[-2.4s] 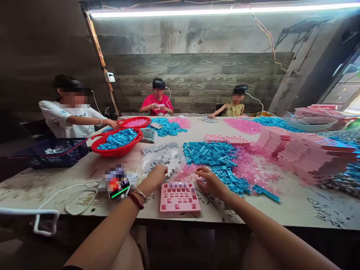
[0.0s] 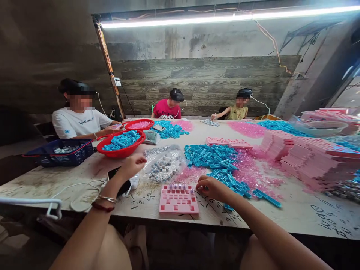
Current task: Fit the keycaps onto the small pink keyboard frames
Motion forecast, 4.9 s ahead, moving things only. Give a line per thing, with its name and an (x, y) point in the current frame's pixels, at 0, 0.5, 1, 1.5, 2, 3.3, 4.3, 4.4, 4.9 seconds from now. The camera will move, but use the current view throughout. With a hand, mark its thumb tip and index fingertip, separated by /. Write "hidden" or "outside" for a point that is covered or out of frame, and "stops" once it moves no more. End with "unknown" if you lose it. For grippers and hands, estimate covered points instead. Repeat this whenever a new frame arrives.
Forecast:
left hand: (144, 165)/(146, 164) (160, 178)/(167, 179) (160, 176)/(163, 175) (169, 179)/(173, 178) (186, 192)/(190, 193) (183, 188)/(186, 185) (189, 189)/(186, 194) (188, 189)/(186, 194) (188, 191)/(183, 194)
right hand: (202, 189)/(197, 191) (208, 188)/(203, 187) (202, 190)/(197, 190) (203, 191)/(197, 192) (202, 191)/(197, 192) (192, 189)/(188, 186) (188, 191)/(190, 194) stops

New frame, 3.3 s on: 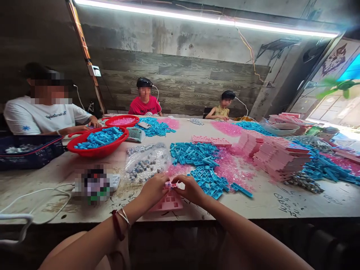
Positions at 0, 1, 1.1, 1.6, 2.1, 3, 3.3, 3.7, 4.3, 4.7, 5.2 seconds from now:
left hand: (167, 187)/(171, 184) (173, 188)/(170, 192) (172, 188)/(170, 193) (172, 190)/(167, 193) (168, 187)/(171, 184) (171, 196)/(173, 186) (167, 188)/(170, 187) (153, 172)/(155, 175) (145, 177)/(148, 177) (156, 182)/(159, 182) (161, 192)/(163, 196)
right hand: (176, 188)/(172, 185) (172, 190)/(174, 193) (171, 190)/(174, 193) (172, 189)/(172, 193) (175, 185)/(170, 183) (171, 193)/(170, 190) (179, 178)/(178, 176) (180, 179)/(176, 179) (181, 188)/(175, 186) (179, 189)/(173, 187) (179, 189)/(172, 187)

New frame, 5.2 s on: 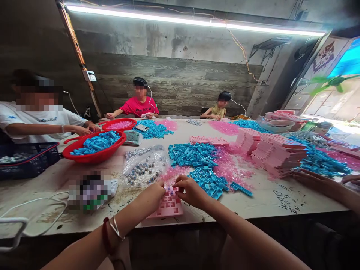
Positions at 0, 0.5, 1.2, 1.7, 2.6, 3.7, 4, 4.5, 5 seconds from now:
left hand: (160, 195)/(163, 200) (164, 194)/(169, 196) (163, 195)/(168, 197) (164, 194)/(167, 197) (164, 194)/(166, 197) (162, 190)/(168, 196) (165, 192)/(167, 195) (164, 194)/(164, 192) (167, 193)/(167, 192)
right hand: (179, 192)/(171, 190) (178, 191)/(172, 189) (179, 192)/(172, 190) (180, 192)/(173, 191) (180, 193)/(172, 191) (181, 193)/(172, 191) (180, 192)/(172, 189) (168, 194)/(168, 193) (166, 195)/(167, 193)

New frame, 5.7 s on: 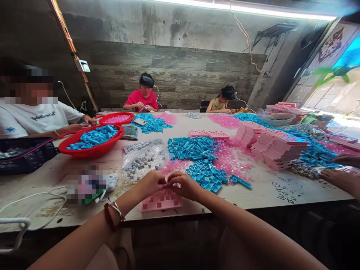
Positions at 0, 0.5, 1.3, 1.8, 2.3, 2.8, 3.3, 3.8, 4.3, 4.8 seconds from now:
small pink keyboard frame: (161, 200) (162, 199) (162, 199) (162, 200) (162, 199) (168, 197) (169, 200) (162, 198) stops
left hand: (166, 186)/(165, 188) (167, 187)/(164, 189) (168, 187)/(165, 191) (166, 187)/(164, 191) (165, 187)/(166, 185) (163, 181)/(173, 180) (168, 182)/(173, 182) (157, 185)/(165, 181) (145, 171)/(152, 169) (151, 172)/(151, 172)
right hand: (168, 187)/(167, 189) (169, 189)/(169, 191) (170, 187)/(170, 190) (170, 188)/(170, 191) (169, 187)/(169, 190) (169, 189)/(169, 182) (171, 195)/(174, 190) (180, 170)/(176, 168) (182, 173)/(179, 173) (179, 177)/(176, 178)

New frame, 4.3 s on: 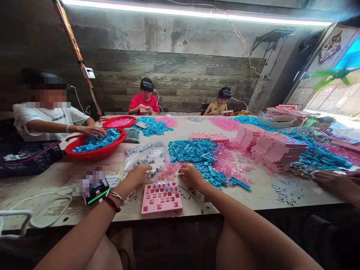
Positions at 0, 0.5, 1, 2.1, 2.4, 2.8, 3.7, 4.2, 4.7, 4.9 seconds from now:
left hand: (147, 173)/(153, 171) (152, 174)/(152, 174) (155, 192)/(156, 196) (161, 189)/(163, 192) (161, 188)/(162, 193) (161, 189)/(162, 192) (159, 190)/(160, 193) (160, 189)/(161, 193) (157, 188)/(159, 187) (157, 189)/(159, 186)
right hand: (182, 175)/(179, 175) (179, 179)/(176, 180) (173, 188)/(170, 190) (173, 188)/(169, 188) (173, 188)/(169, 187) (174, 187)/(169, 188) (174, 187)/(169, 187) (175, 187)/(169, 188) (170, 185)/(167, 183) (165, 187)/(162, 186)

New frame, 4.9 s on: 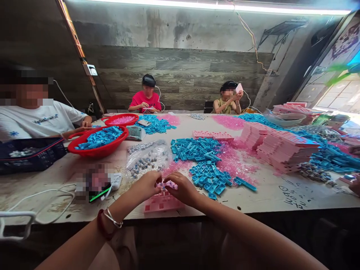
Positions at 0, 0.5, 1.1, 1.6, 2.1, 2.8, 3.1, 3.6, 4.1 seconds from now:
small pink keyboard frame: (164, 200) (163, 201) (163, 201) (164, 201) (163, 202) (165, 198) (174, 203) (169, 203) (167, 198)
left hand: (159, 188)/(161, 185) (163, 186)/(162, 188) (165, 186)/(162, 190) (161, 187)/(161, 192) (163, 187)/(162, 193) (161, 183)/(168, 182) (170, 185)/(176, 186) (165, 183)/(174, 182) (155, 175)/(159, 172)
right hand: (167, 186)/(164, 184) (164, 188)/(163, 188) (164, 190)/(162, 190) (164, 190)/(165, 193) (164, 189)/(166, 194) (168, 186)/(167, 178) (172, 194)/(173, 193) (167, 190)/(167, 190) (175, 177)/(171, 177)

